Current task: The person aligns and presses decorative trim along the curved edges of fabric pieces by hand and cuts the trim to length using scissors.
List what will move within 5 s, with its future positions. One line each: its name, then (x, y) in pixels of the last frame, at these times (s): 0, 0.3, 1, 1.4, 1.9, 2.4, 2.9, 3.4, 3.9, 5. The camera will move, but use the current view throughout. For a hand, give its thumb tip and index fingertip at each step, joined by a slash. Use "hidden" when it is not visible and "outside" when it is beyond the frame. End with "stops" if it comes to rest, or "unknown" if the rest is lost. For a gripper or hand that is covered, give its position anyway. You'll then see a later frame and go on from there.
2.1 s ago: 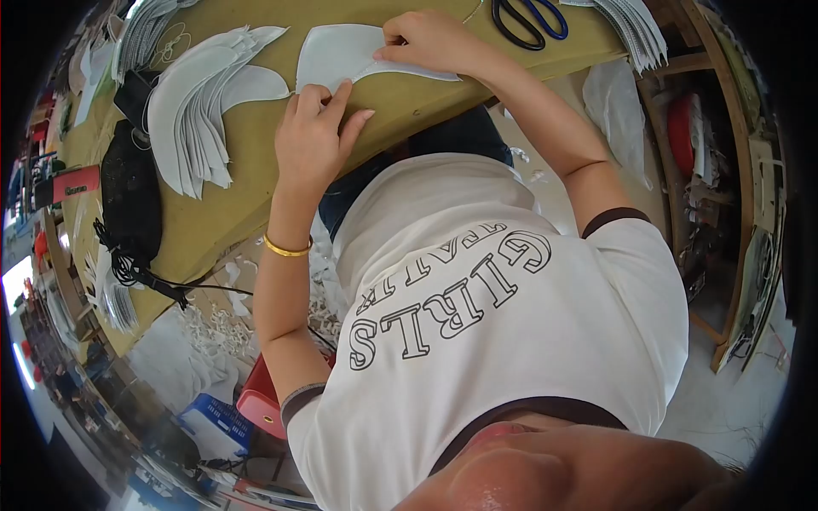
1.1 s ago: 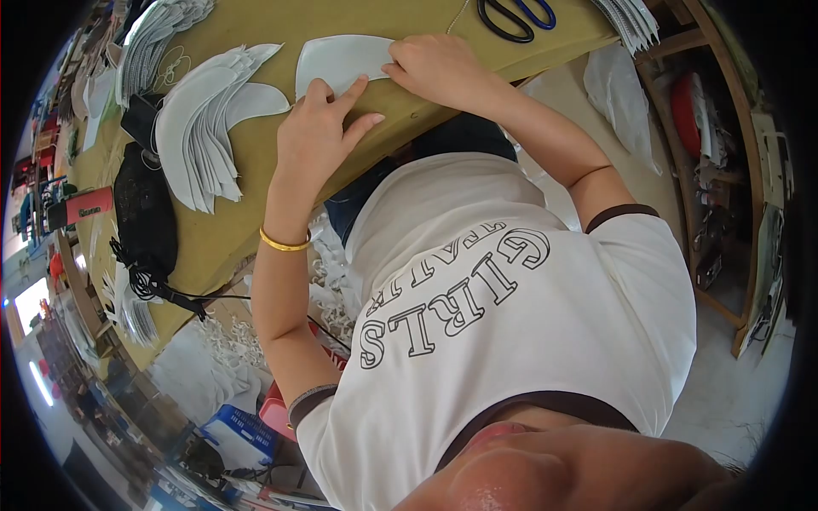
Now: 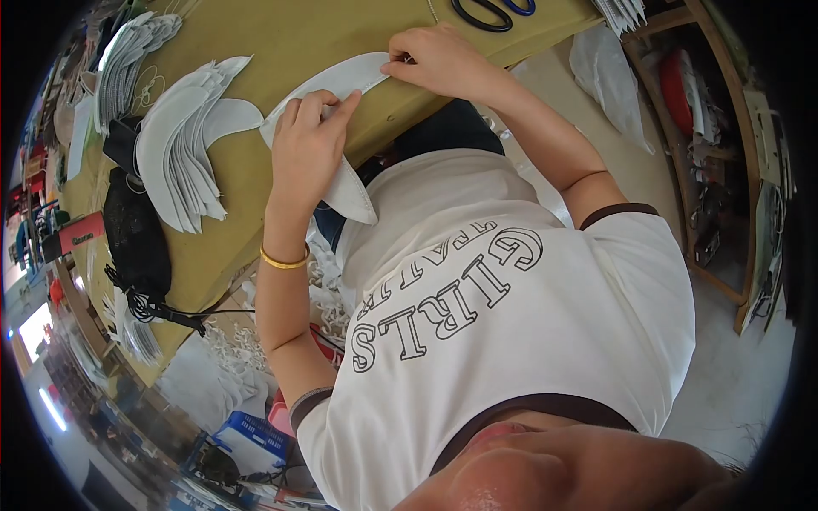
white curved fabric piece: (327, 83) (330, 77) (337, 74) (303, 101) (287, 118) (332, 141) (330, 136) (324, 119) (316, 145) hidden
blue and black handled scissors: (488, 8) (488, 8) (488, 8) (488, 8) outside (495, 96) (481, 99) (512, 17) outside outside
silver rhinestone trim strand: (433, 13) (441, 15) outside outside (489, 17) (439, 38) (447, 33) outside outside outside
left hand: (340, 123)/(357, 98) (352, 116)/(362, 93) (367, 109)/(367, 88) (386, 98)/(382, 76) (413, 58)/(396, 58) (396, 53)/(385, 54) (397, 52)/(386, 53) (328, 62)/(312, 49) (315, 109)/(300, 71) (134, 191)/(121, 188)
right hand: (385, 71)/(400, 63) (385, 72)/(400, 62) (406, 54)/(424, 45) (405, 58)/(423, 51) outside (495, 132)/(515, 92) (478, 133)/(505, 105) (508, 33)/(525, 31) (371, 103)/(349, 75) (368, 31)/(366, 23)

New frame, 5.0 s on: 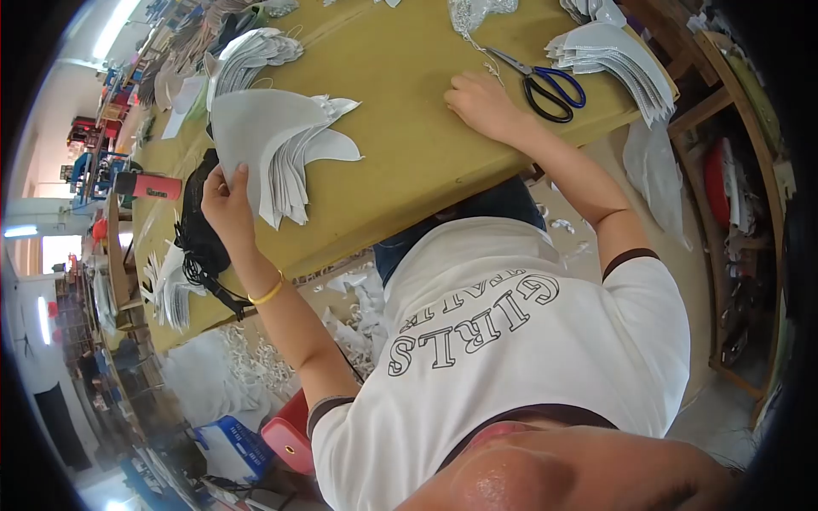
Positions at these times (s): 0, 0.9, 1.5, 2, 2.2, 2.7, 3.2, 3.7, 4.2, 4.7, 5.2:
white curved fabric piece: (256, 125) (395, 117) (391, 126) (394, 140) (384, 149) (377, 142) (377, 142) (389, 143) (389, 145) (392, 136) (393, 138)
silver rhinestone trim strand: (491, 66) (489, 84) (490, 80) (474, 87) (447, 101) (414, 115) (409, 151) (410, 162) (405, 166) (429, 106) (395, 165)
left hand: (243, 167)/(231, 160) (413, 146)/(416, 136) (425, 159)/(421, 146) (364, 265)/(368, 256) (374, 180)/(375, 163) (391, 162)/(405, 158) (386, 188)/(390, 185) (382, 222)/(378, 214) (382, 220)/(380, 209) (384, 214)/(381, 208) (395, 213)/(389, 200)
right hand: (453, 107)/(453, 100) (422, 127)/(411, 122) (427, 126)/(410, 120) (413, 119)/(396, 116) (404, 136)/(383, 133) (398, 135)/(381, 136) (395, 179)/(388, 175) (393, 199)/(387, 197) (391, 203)/(395, 199) (418, 136)/(431, 131) (419, 134)/(424, 129)

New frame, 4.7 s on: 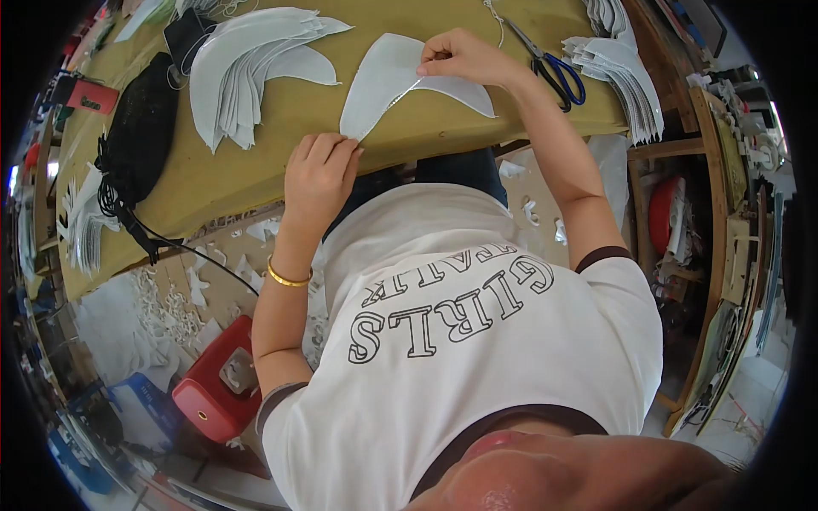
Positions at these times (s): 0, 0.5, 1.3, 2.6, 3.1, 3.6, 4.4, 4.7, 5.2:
white curved fabric piece: (394, 64) (391, 68) (397, 65) (395, 62) (409, 59) (417, 58) (405, 81) (404, 81) (406, 73)
silver rhinestone trim strand: (498, 36) (401, 89) (402, 92) (402, 84) (415, 79) (464, 39) (426, 87) (424, 91) (492, 51)
left hand: (353, 151)/(354, 142) (366, 153)/(364, 136) (362, 144)/(369, 129) (400, 126)/(393, 102) (408, 118)/(402, 96) (403, 99)/(400, 83) (409, 124)/(407, 109) (413, 129)/(412, 110) (425, 119)/(421, 101)
right hand: (417, 75)/(429, 76) (415, 74)/(419, 71) (421, 71)/(425, 66) (410, 73)/(416, 68) (426, 74)/(439, 69) (435, 76)/(452, 77) (434, 75)/(443, 77) (435, 81)/(446, 79) (437, 83)/(449, 83)

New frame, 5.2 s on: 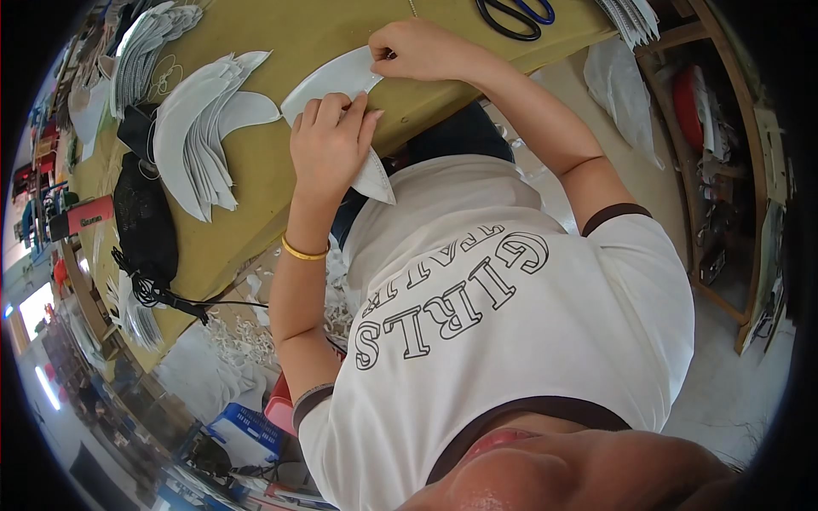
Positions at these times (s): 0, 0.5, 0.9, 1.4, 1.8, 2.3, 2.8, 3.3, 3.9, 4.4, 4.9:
white curved fabric piece: (330, 82) (333, 77) (330, 71) (343, 64) (322, 86) (316, 89) (315, 95) (349, 110) (350, 119) (350, 118) (349, 108)
blue and black handled scissors: (511, 11) (511, 11) (511, 11) (511, 11) (511, 11) (511, 11) (511, 11) (522, 10) (500, 89) stops
silver rhinestone trim strand: (414, 9) (431, 10) (431, 10) (447, 7) (411, 59) (421, 52) (438, 31) outside stops
left hand: (376, 115)/(363, 99) (379, 115)/(369, 91) (391, 108)/(378, 84) (388, 95)/(380, 78) (401, 82)/(397, 69) (401, 76)/(398, 68) (417, 76)/(414, 60) (426, 41)/(411, 46) (419, 39)/(407, 44) (419, 39)/(407, 44) (410, 24)/(401, 30)
right hand: (372, 71)/(387, 62) (389, 66)/(403, 56) (390, 68)/(406, 59) (405, 56)/(425, 49) (418, 38)/(440, 30) (430, 39)/(445, 34) (453, 10)/outside (530, 31)/(539, 18) (504, 116)/(525, 89) (503, 116)/(523, 89) (507, 108)/(527, 90)

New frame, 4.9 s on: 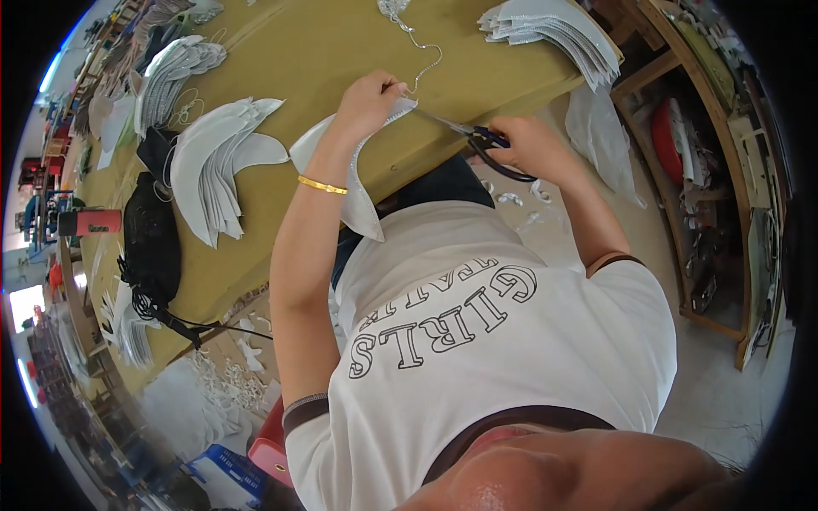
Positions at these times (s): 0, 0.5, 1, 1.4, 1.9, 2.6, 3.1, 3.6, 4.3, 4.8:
white curved fabric piece: (348, 156) (334, 156) outside (538, 7) hidden hidden hidden hidden hidden hidden
white curved fabric piece: hidden hidden (208, 132) (202, 143) (183, 129) (335, 113) (324, 109) (322, 103) (336, 103) (343, 104)
blue and black handled scissors: (478, 137) (466, 42) (479, 52) stops
silver rhinestone trim strand: (432, 61) (416, 41) stops
left hand: (401, 84)/(393, 89) (322, 138)/(310, 128) (197, 175)/(170, 174) (196, 186)/(179, 192) (180, 168)/(157, 165) (341, 155)/(304, 127) (329, 157)/(292, 129) (328, 152)/(290, 127) (321, 148)/(298, 122) (340, 131)/(335, 118)
right hand: (481, 155)/(499, 138) (451, 68)/(466, 36) (533, 1)/outside (555, 6)/outside (391, 78)/(394, 75) (373, 82)/(364, 77) (374, 78)/(364, 75) (375, 85)/(370, 80) (363, 82)/(351, 77) (350, 91)/(337, 91)

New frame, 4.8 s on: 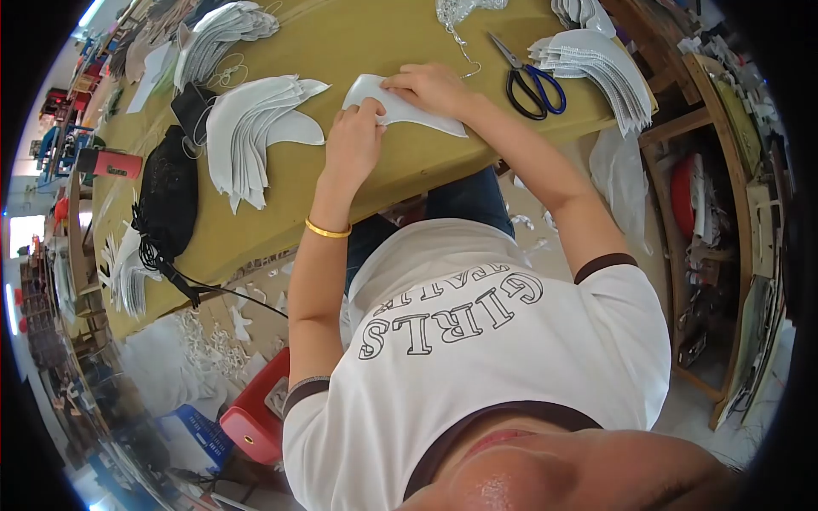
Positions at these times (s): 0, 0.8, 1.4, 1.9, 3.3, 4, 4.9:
white curved fabric piece: (389, 102) (358, 118) (357, 116) (361, 114) (356, 111) (366, 108) (367, 105)
silver rhinestone trim strand: (468, 56) (434, 54) (429, 73) (428, 69) (425, 68) (381, 121) (376, 120)
left hand: (380, 127)/(379, 113) (338, 223)/(335, 207) (359, 177)/(359, 174) (336, 192)/(333, 184) (345, 191)/(343, 180) (348, 185)/(343, 176) (371, 171)/(362, 153)
right hand: (396, 91)/(384, 88) (386, 123)/(370, 113) (370, 169)/(353, 162) (358, 165)/(355, 161) (369, 159)/(373, 150) (392, 102)/(401, 101) (387, 102)/(394, 99)

